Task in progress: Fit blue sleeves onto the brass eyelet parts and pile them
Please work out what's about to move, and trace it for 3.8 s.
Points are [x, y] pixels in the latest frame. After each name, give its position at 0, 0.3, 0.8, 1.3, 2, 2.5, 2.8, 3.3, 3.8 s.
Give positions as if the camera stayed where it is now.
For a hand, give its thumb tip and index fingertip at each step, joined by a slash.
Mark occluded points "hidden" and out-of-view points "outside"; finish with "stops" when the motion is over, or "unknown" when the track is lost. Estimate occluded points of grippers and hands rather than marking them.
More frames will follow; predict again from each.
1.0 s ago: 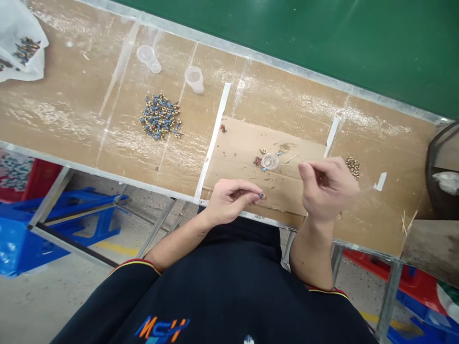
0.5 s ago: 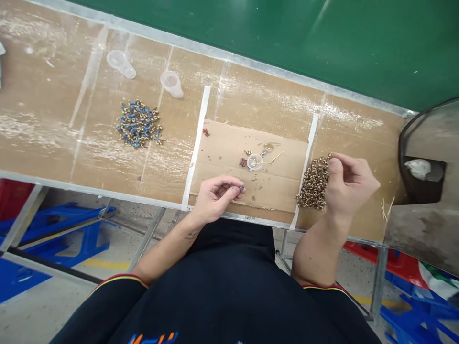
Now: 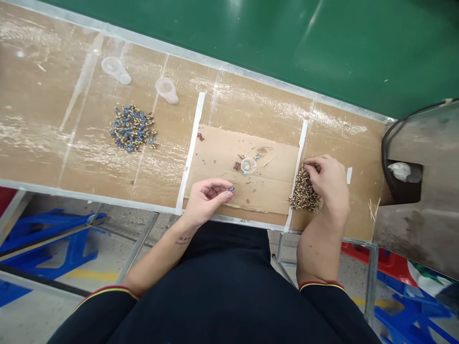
small blue sleeve: [232, 189] [233, 190] [233, 190] [239, 193] [245, 202] [245, 202] [244, 203] [246, 202] [243, 196]
brass eyelet part: hidden hidden hidden [322, 159] [252, 201] [249, 202] [247, 203] [250, 201] [250, 198]
left hand: [237, 193]/[233, 187] [237, 193]/[233, 189] [236, 192]/[233, 189] [241, 193]/[241, 193] [246, 204]/[246, 203] [245, 204]/[244, 207] [245, 205]/[244, 209] [249, 207]/[246, 208] [243, 198]/[245, 194]
right hand: [306, 165]/[300, 165] [311, 166]/[307, 166] [310, 165]/[303, 165] [319, 161]/[312, 163] [254, 201]/[250, 202] [250, 202]/[247, 204] [249, 203]/[245, 206] [251, 200]/[246, 203] [251, 195]/[245, 196]

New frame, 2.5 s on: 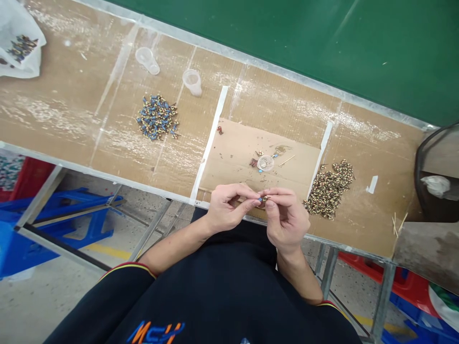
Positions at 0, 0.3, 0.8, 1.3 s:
left hand: [262, 202]/[259, 204] [260, 202]/[259, 206] [266, 205]/[261, 206] [260, 195]/[260, 192]

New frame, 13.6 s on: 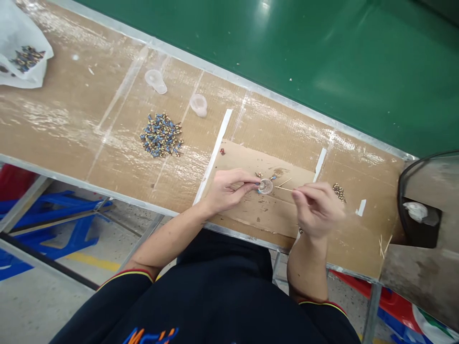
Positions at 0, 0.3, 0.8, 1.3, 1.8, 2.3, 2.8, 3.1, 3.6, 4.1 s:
small blue sleeve: [258, 183] [258, 182] [259, 181] [259, 207] [257, 221] [256, 223] [256, 222] [255, 220] [255, 224] [255, 220]
brass eyelet part: hidden hidden hidden [281, 216] [263, 221] [260, 222] [259, 222] [258, 219] [257, 223] [260, 220]
left hand: [259, 185]/[261, 184] [257, 184]/[261, 182] [259, 183]/[261, 180] [259, 210]/[264, 210] [256, 222]/[260, 225] [254, 222]/[257, 226] [254, 220]/[256, 223] [255, 221]/[257, 222] stops
right hand: [290, 187]/[287, 188] [310, 189]/[308, 182] [318, 186]/[314, 187] [284, 216]/[282, 216] [262, 223]/[285, 224] [259, 225]/[276, 225] [258, 226]/[272, 219] [257, 220]/[254, 219] [258, 221]/[253, 222] [262, 222]/[260, 212]

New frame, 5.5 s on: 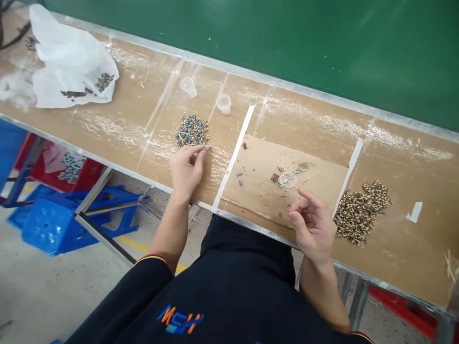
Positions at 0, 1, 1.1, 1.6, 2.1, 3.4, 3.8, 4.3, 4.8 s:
wooden toothpick: [296, 188] [296, 186] [293, 185] [294, 185] [290, 185] [288, 208] [302, 204] hidden hidden
small blue sleeve: [240, 182] hidden hidden [255, 190] [256, 189] [272, 203] [271, 202] [264, 203] [267, 204]
left hand: [205, 149]/[206, 149] [238, 181]/[245, 184] [238, 180]/[243, 184] [256, 192]/[255, 190] [256, 191]/[257, 189] [274, 205]/[272, 201] [273, 205]/[271, 202] [266, 207]/[263, 202] [270, 207]/[266, 205]
right hand: [287, 209]/[295, 189] [293, 191]/[293, 188] [293, 189]/[291, 189] [293, 186]/[291, 184] [288, 186]/[287, 186] [296, 208]/[295, 212] [310, 201]/[308, 204] [339, 193]/[335, 185] [358, 187]/[354, 186]

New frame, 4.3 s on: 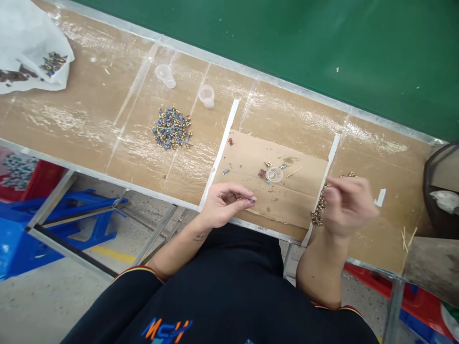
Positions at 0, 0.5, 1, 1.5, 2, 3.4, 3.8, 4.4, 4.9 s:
small blue sleeve: [252, 200] [255, 200] [257, 201] [255, 198] [256, 199] [268, 213] [269, 213] [267, 216] [265, 217]
brass eyelet part: hidden hidden hidden [349, 176] [363, 183] [277, 213] [274, 217] [270, 219] [266, 221]
left hand: [255, 204]/[251, 199] [258, 204]/[254, 202] [261, 204]/[257, 202] [257, 201]/[255, 200] [258, 202]/[255, 200] [269, 215]/[269, 216] [269, 216]/[269, 218] [269, 217]/[267, 220] [267, 217]/[265, 220]
right hand: [320, 185]/[317, 178] [335, 179]/[331, 178] [337, 179]/[333, 179] [344, 177]/[347, 177] [354, 182]/[361, 182] [273, 215]/[276, 219] [273, 218]/[272, 225] [273, 224]/[268, 232] [270, 224]/[265, 233]

